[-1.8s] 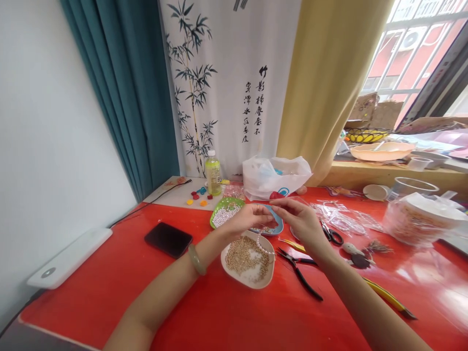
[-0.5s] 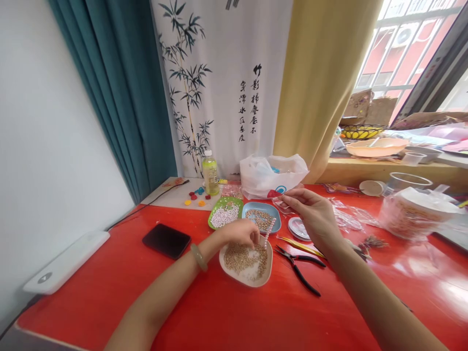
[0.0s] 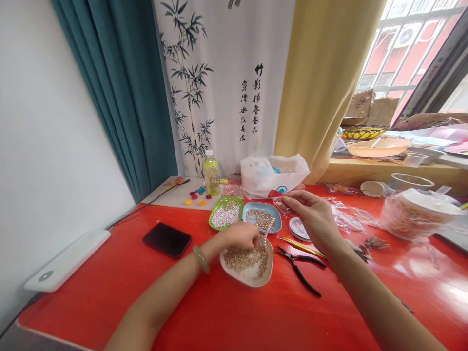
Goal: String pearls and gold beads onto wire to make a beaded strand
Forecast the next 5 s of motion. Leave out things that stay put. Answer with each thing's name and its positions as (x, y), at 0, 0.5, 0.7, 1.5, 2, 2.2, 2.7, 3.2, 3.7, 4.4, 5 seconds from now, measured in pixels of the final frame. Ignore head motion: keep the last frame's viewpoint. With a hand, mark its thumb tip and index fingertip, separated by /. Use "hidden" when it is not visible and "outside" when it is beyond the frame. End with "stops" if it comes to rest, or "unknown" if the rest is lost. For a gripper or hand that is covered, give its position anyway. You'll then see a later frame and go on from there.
pearl and gold bead strand on wire: (268, 230) (271, 232) (269, 232) (261, 241) (264, 248) (265, 249) (265, 248) (265, 248) (261, 245) (274, 238) (252, 211)
left hand: (254, 253)/(253, 251) (258, 229)/(257, 226) (255, 238)/(255, 235) (263, 206)/(261, 206) (264, 207)/(262, 209) (265, 207)/(263, 211) (265, 208)/(263, 212) (266, 210)/(262, 210) (263, 202)/(261, 202) (276, 222)/(275, 221) (246, 183)/(244, 185)
right hand: (285, 197)/(284, 198) (277, 202)/(277, 204) (276, 203)/(276, 205) (265, 214)/(266, 221) (264, 215)/(266, 222) (263, 216)/(265, 221) (264, 217)/(266, 222) (263, 215)/(263, 218) (260, 224)/(260, 229) (275, 207)/(276, 209) (262, 215)/(254, 222)

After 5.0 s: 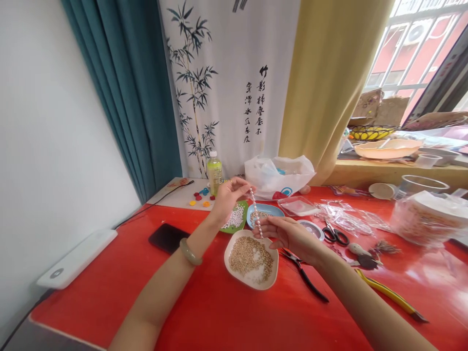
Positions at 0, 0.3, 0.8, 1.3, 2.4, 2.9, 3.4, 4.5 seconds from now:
pearl and gold bead strand on wire: (257, 213) (253, 209) (252, 205) (254, 204) (258, 204) (258, 204) (258, 203) (263, 206)
left hand: (250, 185)/(248, 187) (244, 182)/(243, 184) (241, 180)/(239, 181) (241, 181)/(240, 182) (246, 184)/(244, 185) (247, 184)/(245, 186) (246, 184)/(244, 186) (255, 189)/(251, 190)
right hand: (266, 217)/(259, 224) (262, 222)/(256, 225) (261, 226)/(255, 223) (267, 224)/(257, 225) (272, 222)/(270, 232) (272, 215)/(267, 227) (271, 215)/(271, 227) (273, 220)/(273, 228)

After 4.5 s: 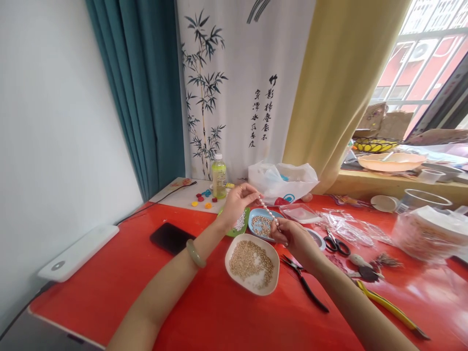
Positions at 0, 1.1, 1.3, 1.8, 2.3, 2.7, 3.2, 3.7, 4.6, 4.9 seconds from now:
pearl and gold bead strand on wire: (268, 212) (274, 216) (274, 216) (276, 221) (277, 222) (279, 222) (279, 223) (283, 230) (266, 247) (266, 247)
left hand: (261, 194)/(257, 195) (266, 199)/(262, 201) (267, 200)/(263, 202) (272, 203)/(267, 206) (275, 206)/(270, 208) (276, 208)/(271, 210) (276, 211)/(272, 214) (277, 213)/(272, 215) (281, 225)/(274, 225) (281, 228)/(275, 226)
right hand: (278, 226)/(277, 234) (279, 223)/(275, 231) (279, 224)/(280, 236) (278, 224)/(283, 237) (279, 223)/(281, 233) (278, 224)/(283, 234) (279, 222)/(280, 233) (278, 221)/(281, 235) (276, 216)/(272, 215) (279, 215)/(276, 213)

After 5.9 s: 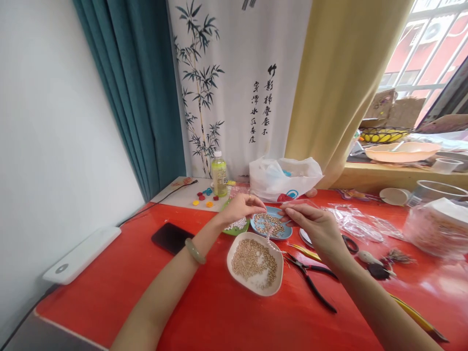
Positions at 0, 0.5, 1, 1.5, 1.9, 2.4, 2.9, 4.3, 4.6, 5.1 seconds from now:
pearl and gold bead strand on wire: (268, 241) (270, 246) (270, 249) (269, 250) (276, 257) (281, 259) (280, 259) (278, 255) (276, 254) (274, 252)
left hand: (267, 212)/(265, 212) (243, 227)/(245, 226) (239, 227)/(242, 225) (243, 228)/(242, 226) (257, 209)/(256, 206) (268, 214)/(268, 211) (271, 220)/(270, 216) stops
right hand: (286, 210)/(281, 208) (284, 212)/(287, 213) (281, 215)/(284, 217) (279, 215)/(282, 218) (273, 221)/(275, 228) (271, 226)/(275, 234) (270, 226)/(274, 234) (275, 221)/(276, 226) stops

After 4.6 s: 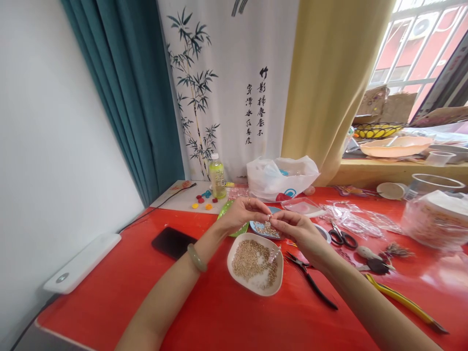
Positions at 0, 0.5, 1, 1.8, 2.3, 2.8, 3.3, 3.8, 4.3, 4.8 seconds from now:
left hand: (269, 220)/(268, 214) (269, 220)/(268, 213) (271, 220)/(270, 214) (271, 216)/(267, 216) (262, 208)/(262, 212) (264, 262)/(268, 257) (264, 259)/(265, 258) (261, 252)/(263, 253) (270, 222)/(269, 222) (268, 212)/(267, 213)
right hand: (271, 220)/(272, 225) (271, 221)/(272, 225) (272, 220)/(271, 224) (269, 222)/(268, 226) (272, 218)/(274, 225) (281, 211)/(282, 217) (281, 211)/(282, 219) (282, 211)/(283, 218) (281, 213)/(282, 222) (272, 223)/(275, 230)

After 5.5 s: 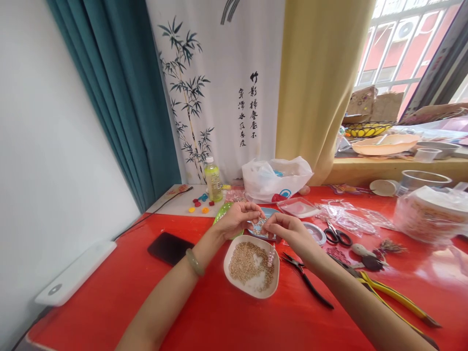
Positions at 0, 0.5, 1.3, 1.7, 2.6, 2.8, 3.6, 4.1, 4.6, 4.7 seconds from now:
right hand: (265, 226)/(267, 232) (266, 224)/(268, 232) (264, 225)/(267, 231) (265, 225)/(268, 232) (265, 227)/(267, 233) (265, 225)/(267, 232) (266, 224)/(269, 231) (263, 224)/(267, 231) (262, 224)/(262, 227) (262, 224)/(260, 223)

